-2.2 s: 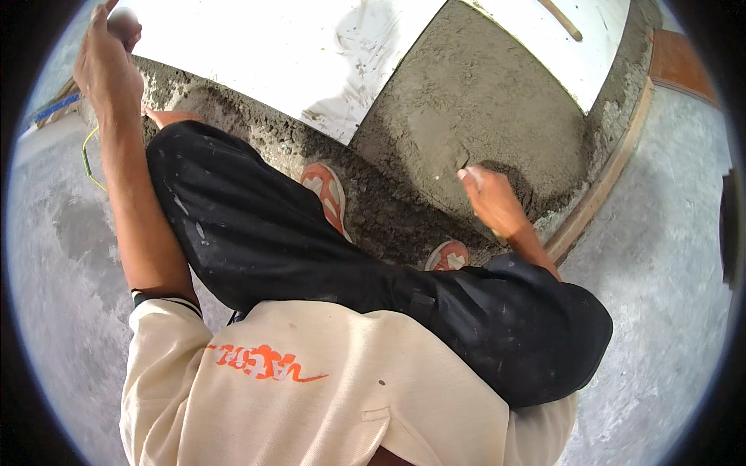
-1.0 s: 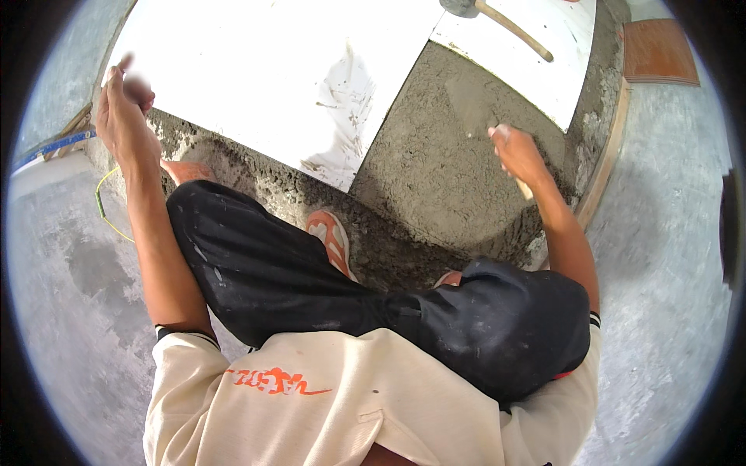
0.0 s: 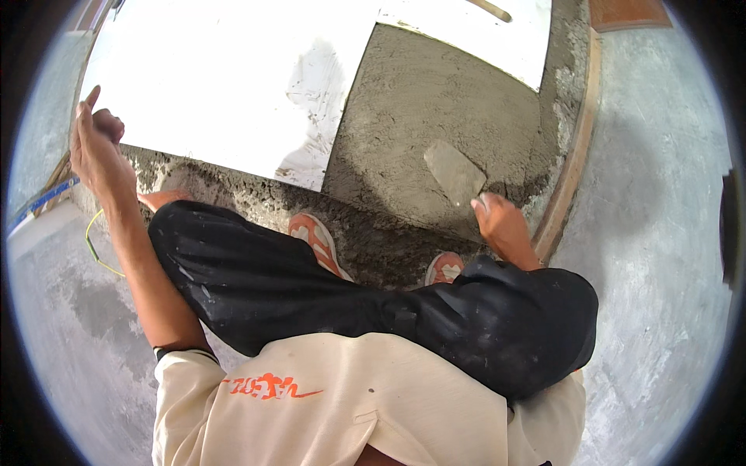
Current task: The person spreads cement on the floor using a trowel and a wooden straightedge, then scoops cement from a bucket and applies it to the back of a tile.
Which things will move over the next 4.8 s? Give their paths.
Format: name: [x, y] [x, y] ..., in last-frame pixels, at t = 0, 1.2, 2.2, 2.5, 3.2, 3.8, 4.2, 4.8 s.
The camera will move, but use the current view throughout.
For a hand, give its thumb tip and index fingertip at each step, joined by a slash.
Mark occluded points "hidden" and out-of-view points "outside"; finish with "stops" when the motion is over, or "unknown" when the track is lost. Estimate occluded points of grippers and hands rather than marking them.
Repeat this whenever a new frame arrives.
steel trowel with wooden handle: [462, 179] [555, 173] hidden hidden [234, 208] stops
square tile with terracotta back: [627, 10] [627, 10] [627, 10] [627, 10] [627, 10] [627, 10] [627, 10] outside
left hand: [83, 109]/[98, 91] [98, 96]/[113, 78] [347, 200]/[338, 169] [281, 175]/[285, 116] [240, 271]/[230, 252] [67, 382]/[80, 359] unknown
right hand: [479, 203]/[488, 204] [543, 197]/[549, 197] [282, 198]/[272, 178] [262, 203]/[257, 192] [559, 380]/[570, 348] unknown

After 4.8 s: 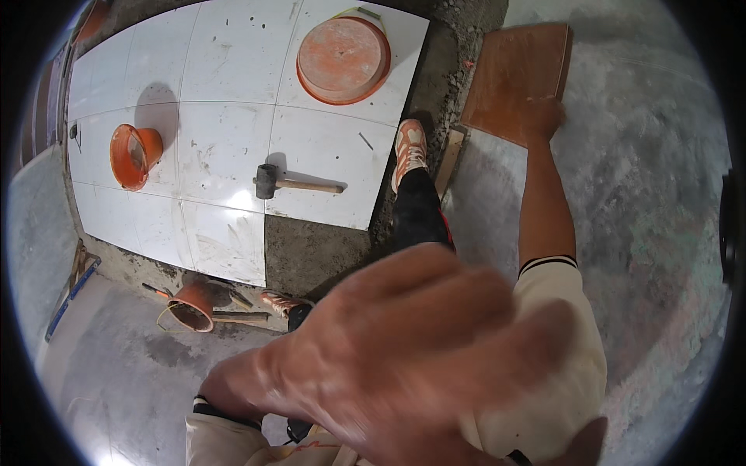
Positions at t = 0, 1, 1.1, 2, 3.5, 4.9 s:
square tile with terracotta back: [515, 82] [511, 79] [510, 79] [356, 57] [387, 23] [346, 60]
gray cement bucket: outside outside outside outside outside [130, 266]
pointed trowel with pale wooden handle: outside outside outside outside outside [324, 148]
left hand: [471, 348]/[524, 324] [332, 292]/[328, 281] [341, 278]/[336, 268] [283, 85]/[277, 95] outside [184, 299]/[166, 274]
right hand: [536, 104]/[552, 106] [526, 85]/[531, 90] [532, 94]/[537, 95] [434, 59]/[442, 60] [456, 113]/[460, 107] [290, 320]/[294, 277]

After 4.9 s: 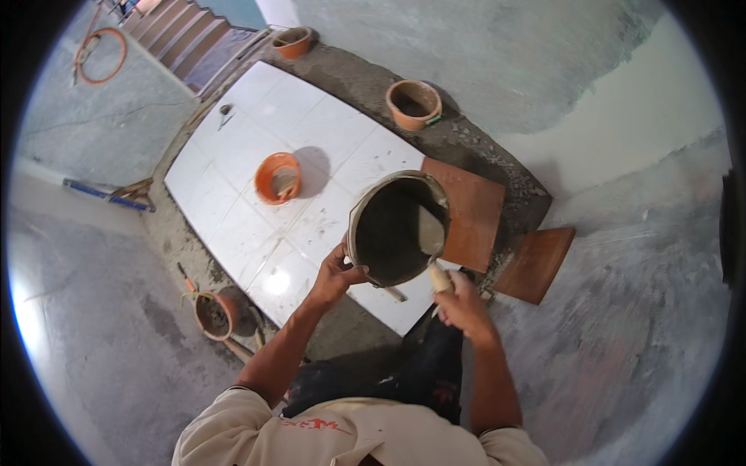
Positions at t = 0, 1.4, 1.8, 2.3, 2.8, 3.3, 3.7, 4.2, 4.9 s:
gray cement bucket: [399, 228] [273, 249] [270, 250] [267, 250] [272, 243] [260, 240] [258, 242] [260, 249] [255, 255]
pointed trowel with pale wooden handle: [432, 254] [367, 240] [355, 229] [350, 176] [361, 177] [351, 225] [344, 241] [366, 198] [352, 218]
left hand: [367, 267]/[364, 251] [249, 310]/[245, 280] [244, 312]/[240, 278] [239, 312]/[235, 277] [255, 310]/[240, 275] [251, 313]/[239, 284] [245, 315]/[233, 284] [242, 321]/[228, 290] [242, 327]/[225, 295]
right hand: [433, 289]/[435, 279] [349, 322]/[347, 291] [340, 325]/[331, 293] [332, 317]/[320, 278] [344, 299]/[336, 262] [327, 330]/[329, 294] [329, 341]/[322, 310] [336, 329]/[327, 296] [334, 347]/[325, 316]

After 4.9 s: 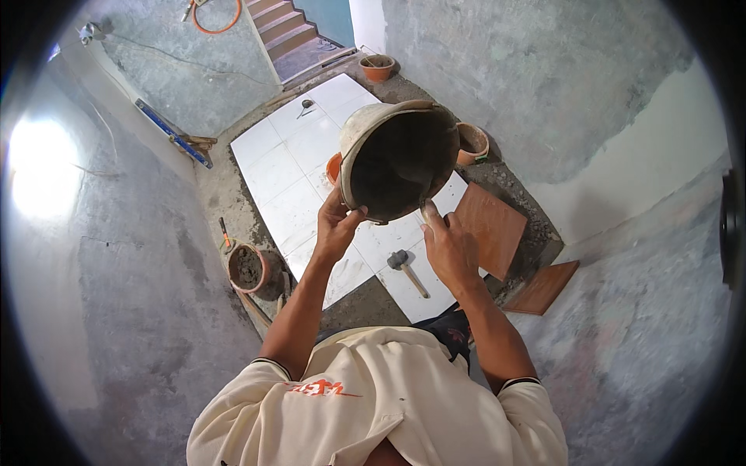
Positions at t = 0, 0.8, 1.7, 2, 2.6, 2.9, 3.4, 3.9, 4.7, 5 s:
gray cement bucket: [399, 161] [411, 161] [406, 147] [402, 152] [378, 227] [371, 268] [382, 248] [417, 187] [408, 164] [405, 160]
pointed trowel with pale wooden handle: [423, 196] [453, 196] [429, 201] [414, 202] [476, 234] [491, 238] [508, 234] [421, 203] [438, 200] [439, 194]
left hand: [364, 207]/[360, 183] [362, 209]/[359, 164] [352, 197]/[355, 178] [359, 201]/[359, 178] [362, 255]/[358, 246] [356, 292]/[353, 281] [363, 273]/[359, 265] [382, 218]/[385, 201] [361, 197]/[365, 180] [361, 197]/[364, 171]
right hand: [425, 234]/[428, 208] [461, 204]/[462, 223] [449, 208]/[437, 223] [439, 209]/[420, 223] [482, 255]/[472, 254] [483, 251]/[492, 248] [495, 249]/[501, 248] [425, 238]/[429, 217] [450, 230]/[447, 206] [449, 226]/[446, 202]

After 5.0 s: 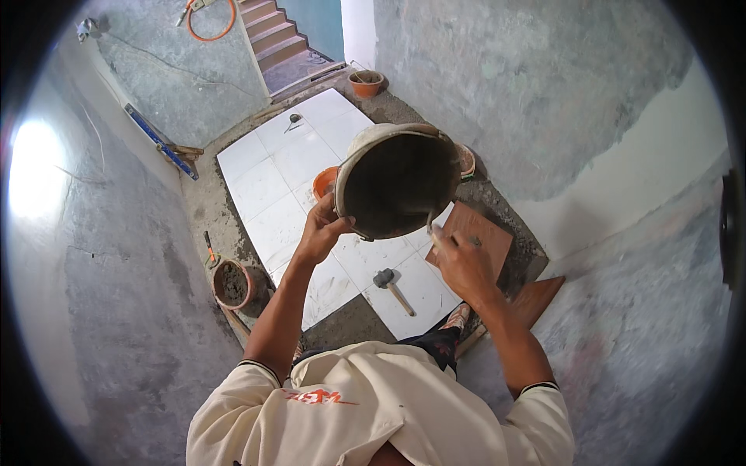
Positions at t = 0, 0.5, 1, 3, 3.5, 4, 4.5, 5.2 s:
gray cement bucket: [397, 182] [398, 177] [400, 179] [415, 169] [411, 177] [361, 277] [378, 247] [418, 213]
pointed trowel with pale wooden handle: [430, 217] [428, 209] [433, 196] [445, 221] [414, 227] [477, 275] [481, 259] [428, 261]
left hand: [352, 219]/[356, 193] [359, 220]/[360, 196] [364, 223]/[362, 194] [351, 221]/[349, 169] [374, 217]/[374, 196] [340, 299]/[338, 290] [353, 271]/[353, 264] [372, 241]/[372, 234]
right hand: [440, 248]/[438, 224] [434, 242]/[433, 217] [433, 233]/[435, 207] [458, 225]/[451, 242] [449, 245]/[423, 252] [461, 288]/[471, 283] [472, 284]/[473, 280] [432, 266]/[428, 277]

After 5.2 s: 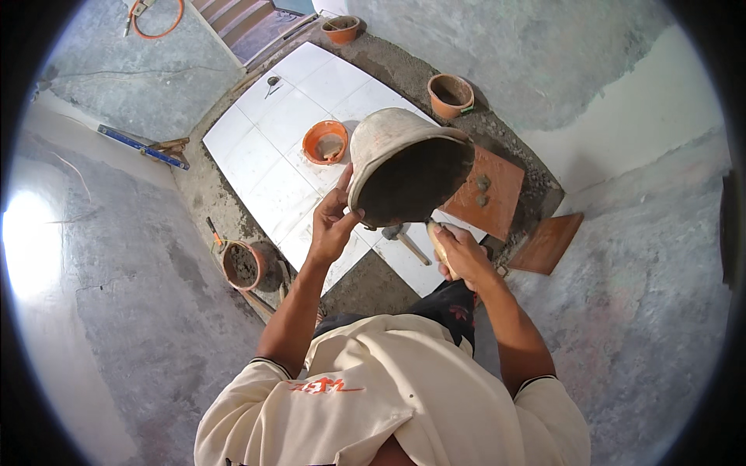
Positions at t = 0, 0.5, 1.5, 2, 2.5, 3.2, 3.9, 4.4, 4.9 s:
gray cement bucket: [409, 169] [408, 159] [395, 147] [390, 156] [410, 163] [364, 277] [356, 292] [359, 277] [365, 211]
pointed trowel with pale wooden handle: [429, 221] [437, 210] [434, 189] [451, 157] [422, 223] [471, 232] [436, 255] [436, 249] [391, 203]
left hand: [359, 209]/[358, 202] [345, 207]/[341, 196] [349, 195]/[350, 164] [349, 196]/[340, 161] [362, 202]/[363, 176] [344, 293]/[341, 283] [338, 310]/[336, 300] [344, 299]/[338, 291] [340, 249]/[335, 241]
right hand: [434, 228]/[431, 238] [447, 228]/[452, 219] [459, 230]/[450, 230] [465, 182]/[466, 156] [441, 227]/[426, 241] [450, 242]/[460, 245] [425, 264]/[435, 262] [433, 260]/[432, 267] [395, 233]/[399, 217]

